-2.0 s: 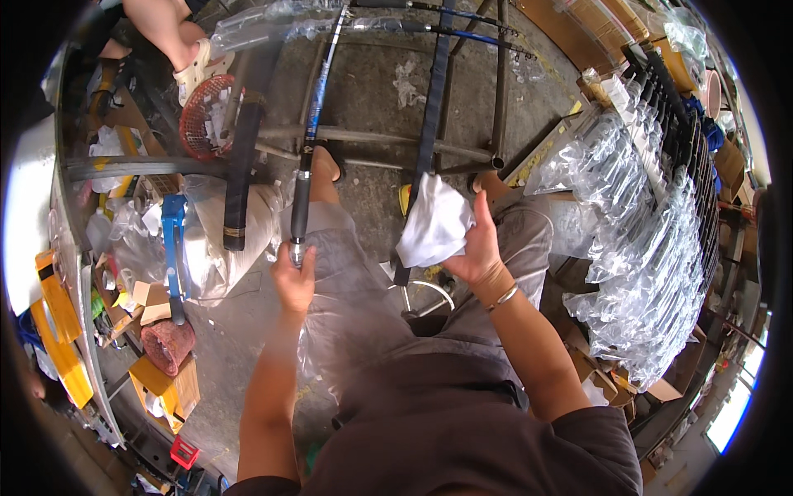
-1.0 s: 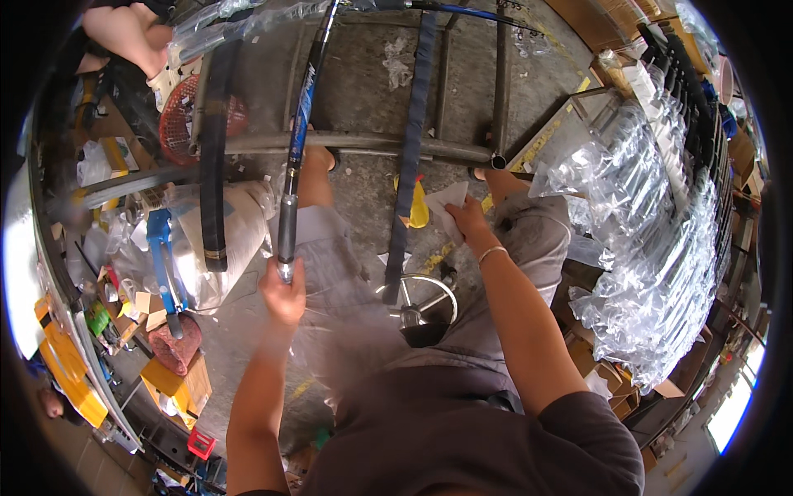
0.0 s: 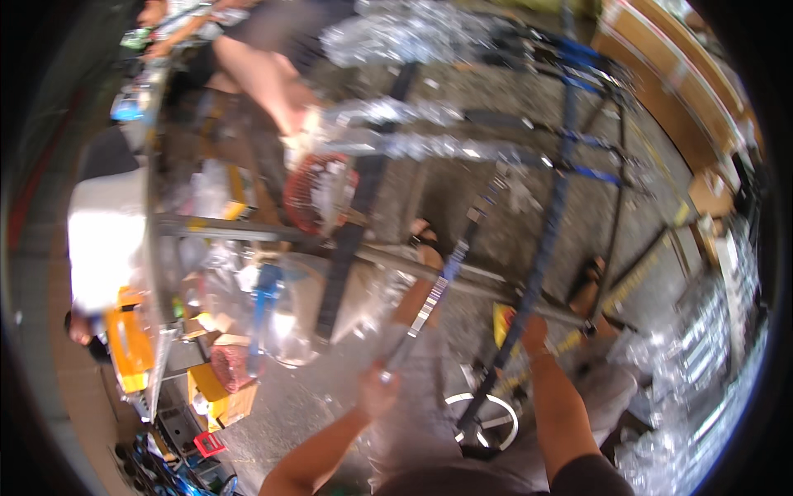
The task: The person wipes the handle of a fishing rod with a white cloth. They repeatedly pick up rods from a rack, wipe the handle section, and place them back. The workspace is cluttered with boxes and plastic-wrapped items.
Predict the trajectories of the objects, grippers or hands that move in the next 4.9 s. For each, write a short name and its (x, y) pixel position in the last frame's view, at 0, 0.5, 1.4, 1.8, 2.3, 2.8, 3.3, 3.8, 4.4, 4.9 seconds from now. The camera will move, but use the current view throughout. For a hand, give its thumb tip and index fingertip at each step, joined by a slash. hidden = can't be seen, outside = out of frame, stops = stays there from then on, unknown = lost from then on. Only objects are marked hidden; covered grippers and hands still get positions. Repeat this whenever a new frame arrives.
blue and black fishing rod: (418, 322) (438, 315) (437, 318) (437, 320) (435, 319) (434, 315) (424, 316) (412, 294) (433, 291) (434, 289)
white cloth: hidden hidden hidden hidden hidden hidden hidden (537, 302) (534, 346) (521, 372)
left hand: (395, 373)/(383, 363) (406, 368)/(398, 361) (405, 370)/(398, 360) (405, 369)/(398, 362) (404, 370)/(396, 361) (402, 370)/(395, 362) (400, 367)/(392, 360) (396, 357)/(389, 354) (408, 348)/(398, 346) (414, 344)/(402, 340)
right hand: (511, 316)/(518, 323) (513, 312)/(520, 311) (509, 313)/(520, 310) (509, 313)/(519, 311) (509, 314)/(518, 310) (505, 313)/(515, 309) (512, 316)/(518, 313) (537, 313)/(535, 303) (533, 355)/(529, 344) (525, 368)/(528, 356)

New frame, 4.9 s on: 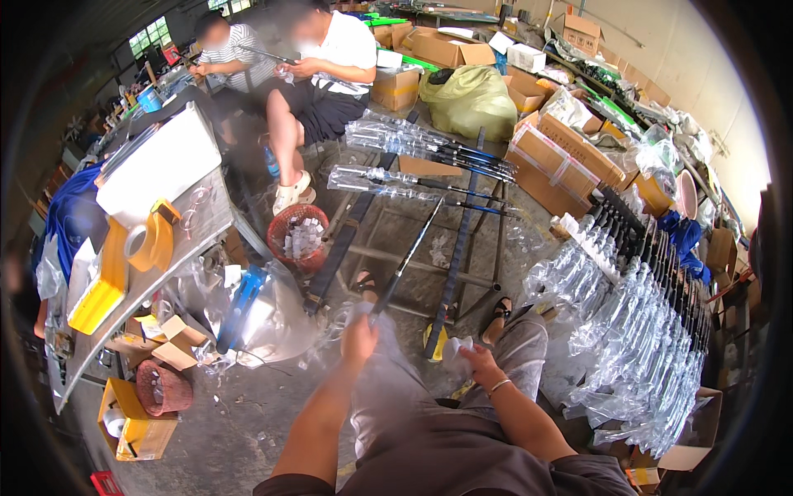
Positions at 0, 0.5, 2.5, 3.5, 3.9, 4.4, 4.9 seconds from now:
blue and black fishing rod: (394, 280) (402, 276) (407, 279) (399, 277) (398, 276) (432, 263) (463, 248)
white cloth: (457, 356) (471, 349) (480, 364) (477, 348) (502, 319) (502, 299) (527, 272)
left hand: (376, 325)/(367, 323) (381, 323)/(371, 321) (383, 323)/(372, 320) (378, 322)/(369, 320) (381, 321)/(368, 321) (416, 325)/(406, 315) (443, 302)/(442, 305)
right hand: (460, 348)/(460, 345) (474, 336)/(476, 329) (476, 355)/(478, 349) (476, 337)/(473, 333) (499, 313)/(502, 307) (495, 294)/(502, 287) (522, 274)/(524, 250)

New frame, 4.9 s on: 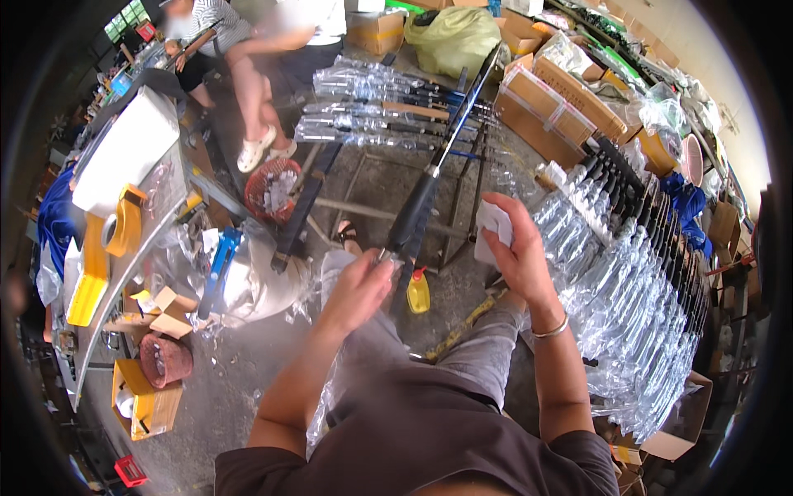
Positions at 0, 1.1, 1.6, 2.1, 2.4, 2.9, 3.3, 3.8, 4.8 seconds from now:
blue and black fishing rod: (419, 201) (456, 193) (453, 207) (456, 198) (447, 203) (436, 202) (439, 211) (441, 212) (428, 215)
white cloth: (492, 231) (447, 218) (483, 187) (439, 221) (490, 190) (474, 189) (474, 195) (451, 190) (484, 237)
left hand: (394, 262)/(397, 263) (409, 277)/(399, 250) (398, 272)/(391, 240) (409, 274)/(400, 244) (409, 276)/(399, 248) (403, 272)/(400, 249) (413, 280)/(417, 260) (396, 263)/(437, 277) (394, 270)/(416, 273)
right hand: (486, 233)/(488, 205) (462, 239)/(448, 215) (474, 218)/(470, 190) (453, 255)/(437, 229) (490, 217)/(474, 185) (484, 212)/(464, 179) (480, 218)/(458, 189) (468, 229)/(450, 204) (482, 254)/(490, 245)

